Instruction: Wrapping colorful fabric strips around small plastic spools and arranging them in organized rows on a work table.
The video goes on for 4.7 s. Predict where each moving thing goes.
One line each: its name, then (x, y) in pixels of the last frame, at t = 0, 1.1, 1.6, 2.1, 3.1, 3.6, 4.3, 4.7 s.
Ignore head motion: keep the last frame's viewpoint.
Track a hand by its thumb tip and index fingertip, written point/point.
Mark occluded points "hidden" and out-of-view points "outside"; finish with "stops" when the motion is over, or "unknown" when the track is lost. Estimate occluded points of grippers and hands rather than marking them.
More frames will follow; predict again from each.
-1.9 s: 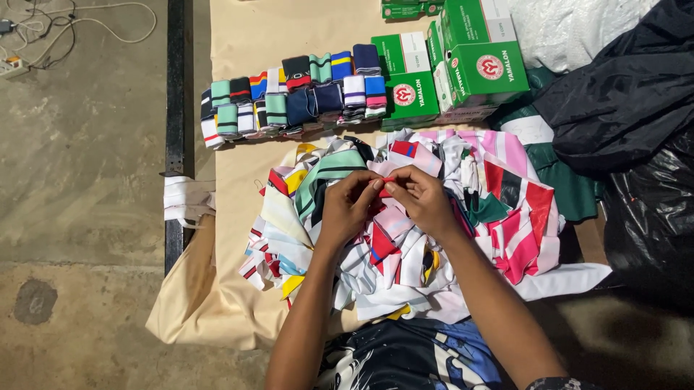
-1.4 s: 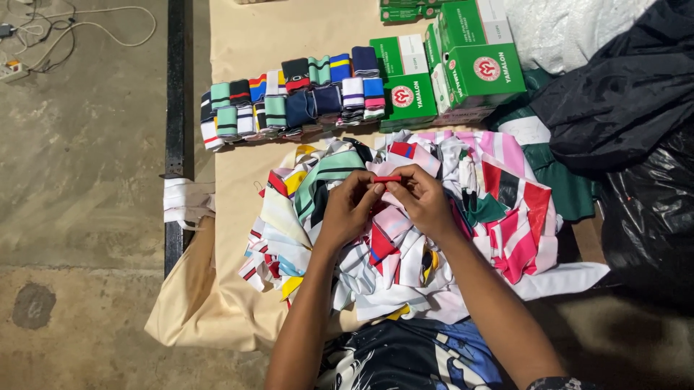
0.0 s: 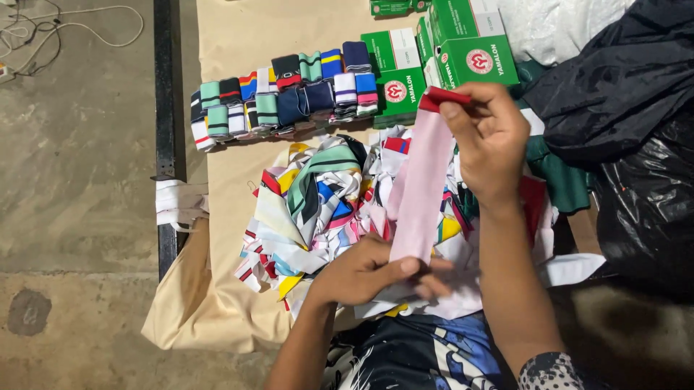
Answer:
red and pink fabric strip roll: (429, 152) (418, 150) (410, 153) (388, 177) (384, 185) (390, 187) (384, 187) (389, 181)
left hand: (419, 261)/(438, 272) (420, 271)/(410, 273) (394, 221)/(369, 191) (382, 184)/(387, 177) (372, 181)/(383, 176) (379, 185)/(383, 178) (385, 189)/(384, 179) (383, 185)/(381, 173)
right hand: (450, 103)/(456, 93) (436, 112)/(442, 100) (416, 143)/(418, 133) (393, 178)/(390, 168) (395, 182)/(392, 173) (396, 180)/(391, 174) (389, 185)/(389, 176) (394, 186)/(391, 179)

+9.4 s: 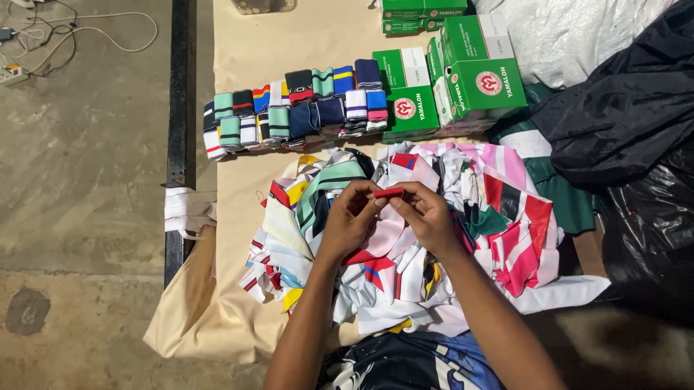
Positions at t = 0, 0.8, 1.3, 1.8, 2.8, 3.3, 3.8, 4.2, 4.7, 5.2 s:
red and pink fabric strip roll: (387, 194) (390, 202) (389, 198) (390, 199) (389, 196) (387, 199) (403, 186) (418, 199) (414, 201) (402, 189)
left hand: (383, 203)/(382, 193) (385, 203)/(383, 196) (382, 198)/(383, 192) (384, 204)/(385, 194) (383, 206)/(385, 191) (374, 196)/(383, 185) (388, 218)/(382, 188) (417, 285)/(414, 276) (389, 235)/(390, 233) (389, 183)/(391, 177)
right hand: (391, 198)/(387, 188) (396, 203)/(393, 183) (391, 203)/(388, 195) (393, 202)/(389, 196) (395, 198)/(392, 192) (395, 199)/(391, 192) (414, 188)/(409, 180) (431, 179)/(429, 168) (431, 189)/(419, 176) (399, 187)/(402, 165)

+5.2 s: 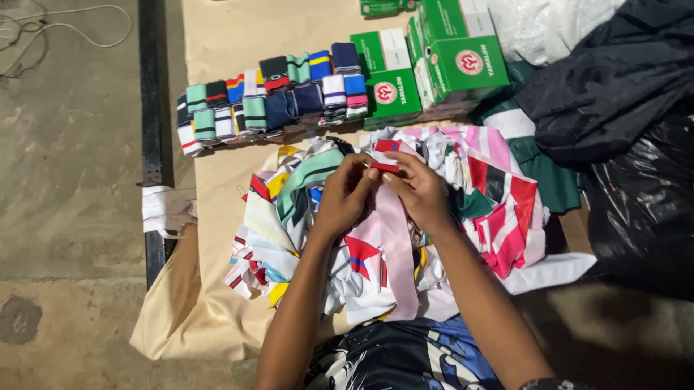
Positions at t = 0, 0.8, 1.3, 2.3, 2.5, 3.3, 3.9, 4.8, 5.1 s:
right hand: (384, 175)/(385, 151) (383, 177)/(378, 173) (383, 176)/(372, 170) (386, 177)/(383, 170) (385, 179)/(381, 169) (383, 182)/(382, 161) (385, 175)/(376, 168) (388, 176)/(387, 167) (401, 183)/(390, 172)

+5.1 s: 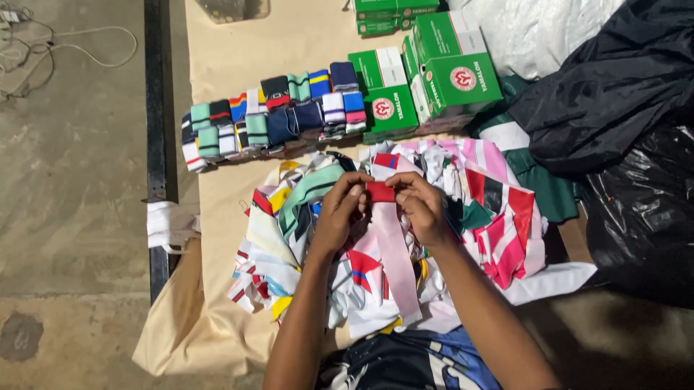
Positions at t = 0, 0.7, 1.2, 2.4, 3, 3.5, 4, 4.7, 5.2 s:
left hand: (362, 190)/(371, 179) (377, 188)/(374, 173) (370, 190)/(370, 183) (376, 193)/(376, 185) (374, 192)/(374, 179) (363, 185)/(369, 173) (368, 184)/(372, 177) (370, 188)/(369, 177) (375, 191)/(371, 175)
right hand: (400, 194)/(389, 183) (388, 189)/(378, 182) (387, 188)/(380, 180) (386, 191)/(383, 174) (393, 188)/(387, 178) (400, 189)/(388, 178) (385, 188)/(384, 171) (392, 195)/(384, 184) (385, 190)/(387, 177)

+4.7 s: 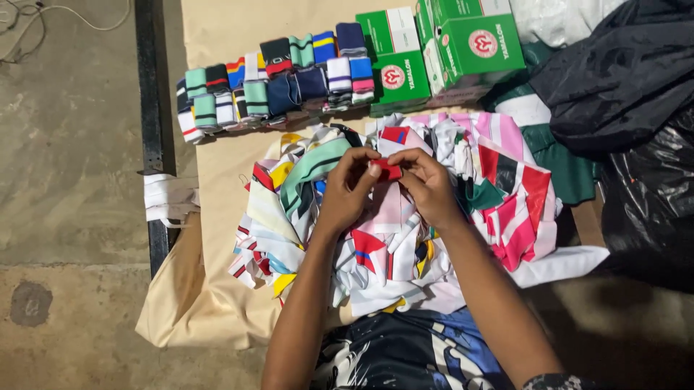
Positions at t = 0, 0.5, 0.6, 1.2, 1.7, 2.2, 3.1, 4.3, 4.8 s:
right hand: (401, 173)/(393, 161) (393, 167)/(396, 154) (392, 168)/(398, 155) (399, 174)/(390, 167) (391, 168)/(387, 155) (392, 170)/(386, 137) (390, 171)/(391, 159) (398, 163)/(396, 148) (398, 168)/(393, 152)

